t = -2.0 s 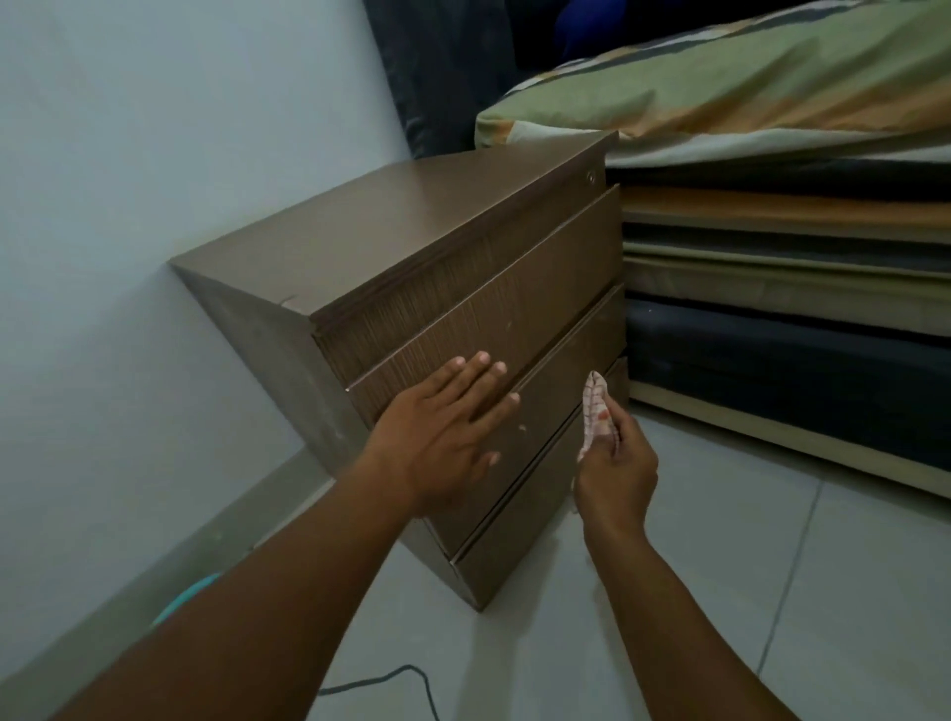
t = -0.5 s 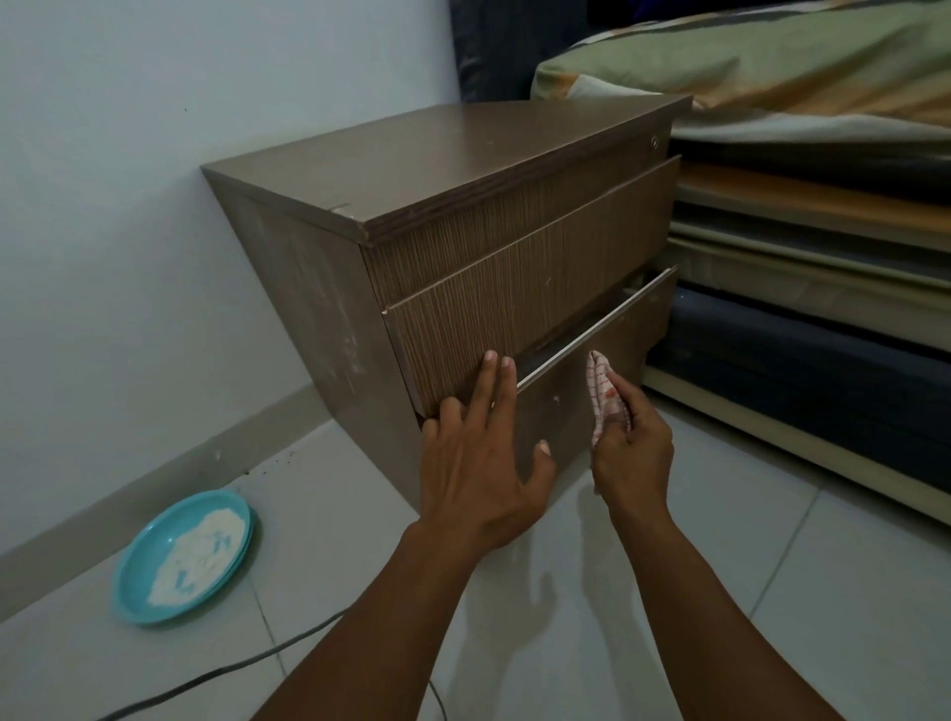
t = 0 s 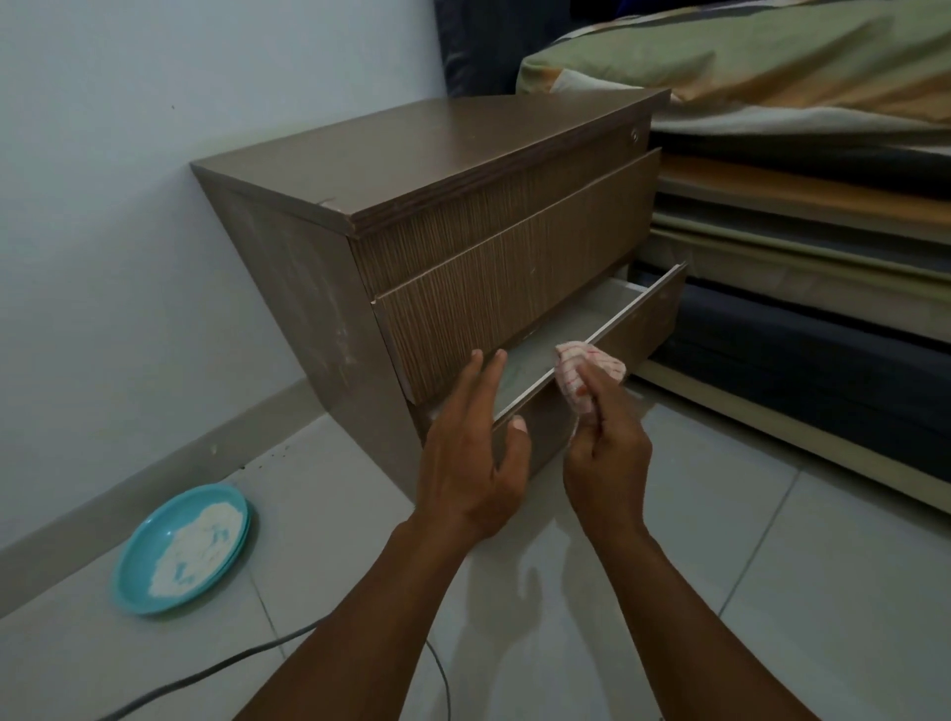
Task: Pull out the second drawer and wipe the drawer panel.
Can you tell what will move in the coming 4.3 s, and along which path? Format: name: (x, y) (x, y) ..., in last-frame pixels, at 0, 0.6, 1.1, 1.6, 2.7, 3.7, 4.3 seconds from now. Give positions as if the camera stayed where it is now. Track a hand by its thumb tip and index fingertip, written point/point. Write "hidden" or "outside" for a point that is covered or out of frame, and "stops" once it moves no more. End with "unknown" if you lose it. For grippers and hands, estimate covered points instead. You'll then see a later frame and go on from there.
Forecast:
red and white checked cloth: (585, 369) (539, 374) (542, 370) (539, 367) (686, 256) (576, 418) (532, 447)
brown wood-grain drawer: (572, 372) (567, 370) (565, 362) (564, 358) (580, 374) (594, 366) (579, 379)
left hand: (520, 418)/(502, 350) (499, 441)/(470, 393) (500, 434)/(470, 382) (503, 429)/(474, 379) (651, 327)/(623, 302) (607, 326)/(597, 320) (568, 344)/(569, 338)
right hand: (588, 409)/(587, 366) (518, 419)/(512, 395) (518, 418)/(499, 400) (512, 416)/(497, 404) (680, 265)/(659, 264) (575, 432)/(595, 409) (500, 469)/(530, 433)

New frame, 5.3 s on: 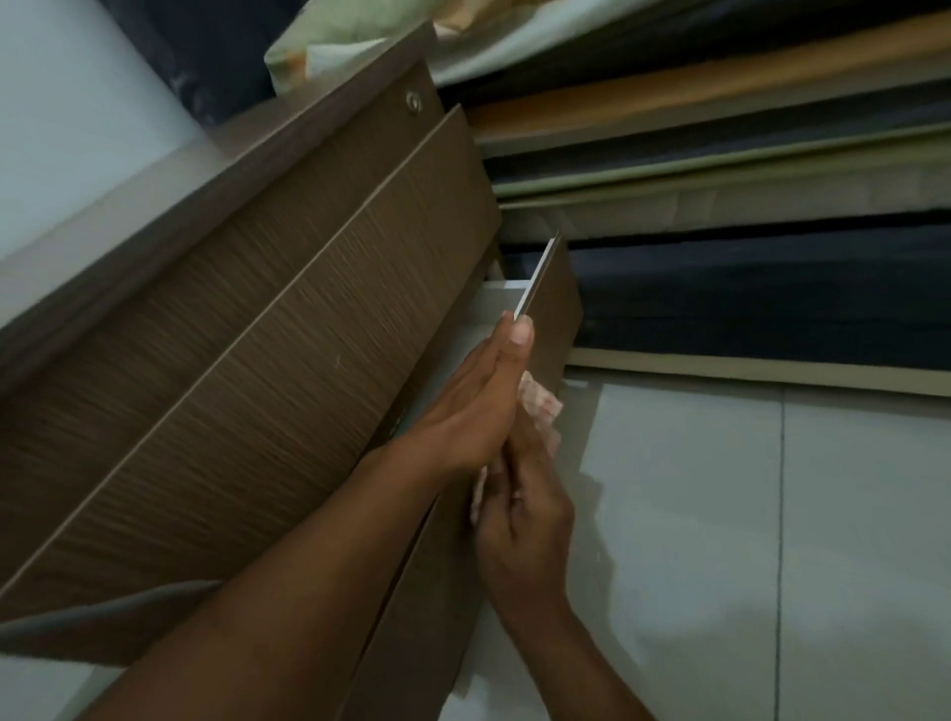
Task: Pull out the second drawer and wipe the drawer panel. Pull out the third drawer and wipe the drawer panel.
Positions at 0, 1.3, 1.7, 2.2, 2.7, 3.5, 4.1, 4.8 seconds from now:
red and white checked cloth: (538, 406) (573, 334) (579, 284) (576, 314) (542, 487) (481, 514) (497, 549) (530, 560)
brown wood-grain drawer: (483, 446) (504, 427) (503, 432) (499, 445) (500, 476) (433, 512) (422, 490) (418, 485)
brown wood-grain drawer: hidden hidden hidden hidden hidden outside outside (462, 580)
left hand: (528, 315)/(520, 310) (553, 288)/(535, 267) (553, 288)/(534, 267) (550, 287)/(526, 263) (538, 429)/(509, 353) (412, 695)/(404, 548) (391, 642)/(374, 528) outside/(430, 638)
right hand: (498, 454)/(502, 404) (584, 339)/(583, 311) (568, 311)/(578, 282) (576, 325)/(578, 301) (562, 485)/(555, 460) (490, 523)/(491, 479) (510, 548)/(504, 509) (548, 557)/(535, 515)

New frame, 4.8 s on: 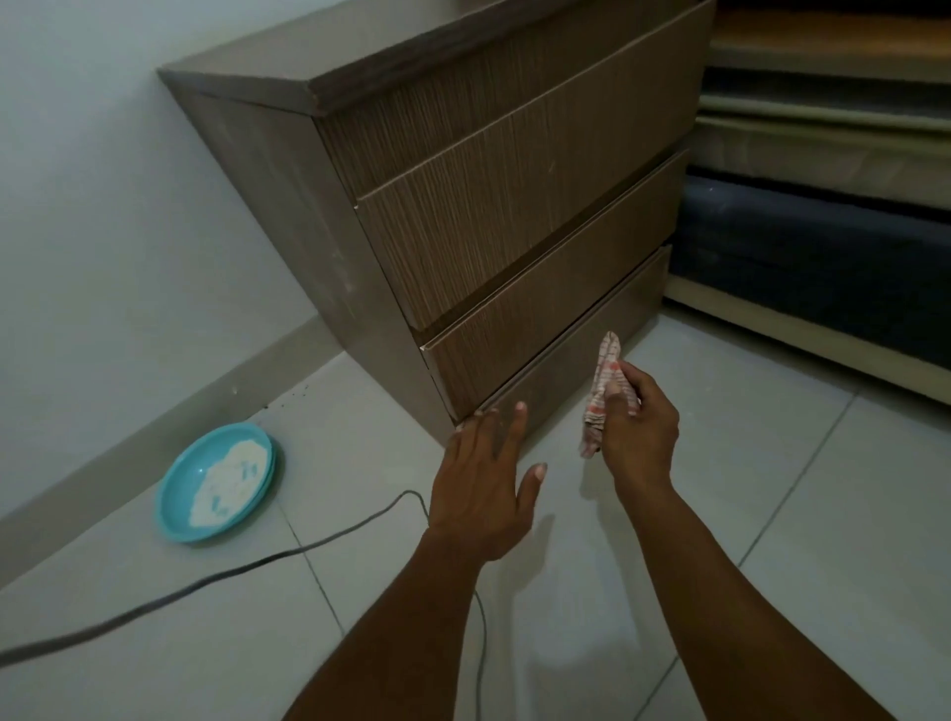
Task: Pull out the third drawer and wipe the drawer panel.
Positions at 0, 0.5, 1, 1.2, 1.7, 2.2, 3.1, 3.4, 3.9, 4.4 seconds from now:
red and white checked cloth: (605, 389) (596, 405) (556, 409) (554, 414) (522, 435) (579, 393) (666, 309) (703, 259) (665, 336) (559, 382)
brown wood-grain drawer: (572, 357) (572, 364) (601, 386) (596, 393) (595, 398) (609, 382) (621, 360) (629, 361) (606, 346) (602, 331)
left hand: (542, 462)/(517, 402) (560, 447)/(515, 375) (523, 466)/(502, 402) (548, 481)/(514, 415) (538, 499)/(485, 423) (567, 468)/(527, 407) (639, 388)/(613, 342) (640, 394)/(627, 343) (601, 403)/(595, 338) (560, 384)/(563, 325)
right hand: (621, 390)/(622, 362) (608, 404)/(609, 377) (559, 444)/(546, 420) (533, 460)/(527, 432) (537, 482)/(502, 464) (591, 432)/(568, 412) (652, 336)/(637, 326) (706, 271)/(696, 263) (687, 317)/(679, 314) (551, 395)/(558, 386)

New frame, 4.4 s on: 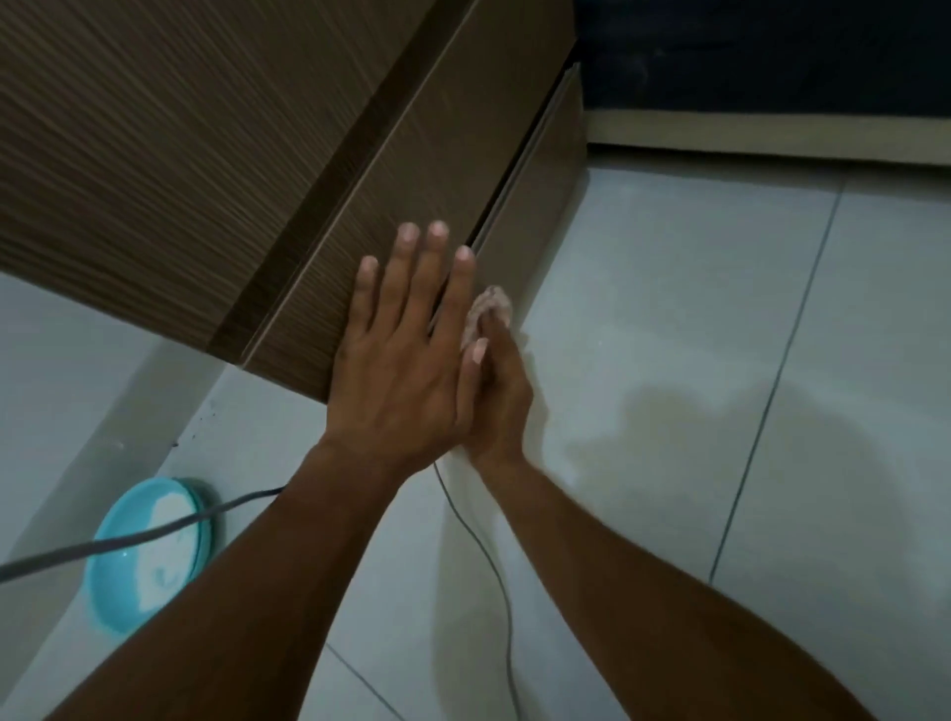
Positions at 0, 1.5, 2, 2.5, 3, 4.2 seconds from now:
red and white checked cloth: (487, 311) (464, 358) (479, 353) (559, 184) (585, 118) (581, 163)
left hand: (479, 329)/(455, 239) (513, 232)/(507, 145) (509, 246)/(507, 160) (548, 155)/(541, 76) (569, 160)/(551, 70) (570, 178)/(547, 89)
right hand: (481, 334)/(489, 315) (485, 342)/(480, 317) (492, 329)/(496, 304) (534, 206)/(546, 192) (577, 122)/(583, 107) (557, 150)/(563, 156)

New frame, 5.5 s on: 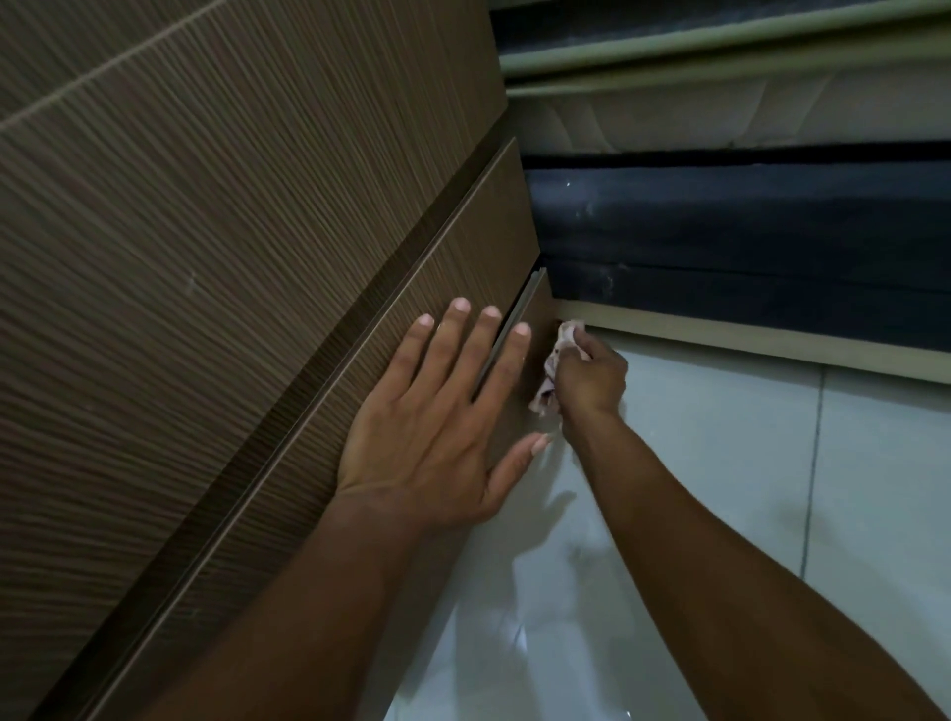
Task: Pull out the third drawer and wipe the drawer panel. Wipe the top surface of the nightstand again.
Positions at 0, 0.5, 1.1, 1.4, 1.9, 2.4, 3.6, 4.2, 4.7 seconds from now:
red and white checked cloth: (559, 361) (527, 403) (472, 495) (449, 539) (469, 627) (612, 517) hidden hidden outside
left hand: (533, 423)/(504, 322) (536, 432)/(507, 324) (446, 598)/(446, 459) (418, 631)/(409, 491) (356, 702)/(340, 535) (315, 680)/(283, 587) unknown
right hand: (570, 350)/(575, 332) (519, 403)/(515, 403) (448, 503)/(451, 485) (430, 547)/(431, 533) (463, 577)/(455, 595) (524, 483)/(551, 490) unknown

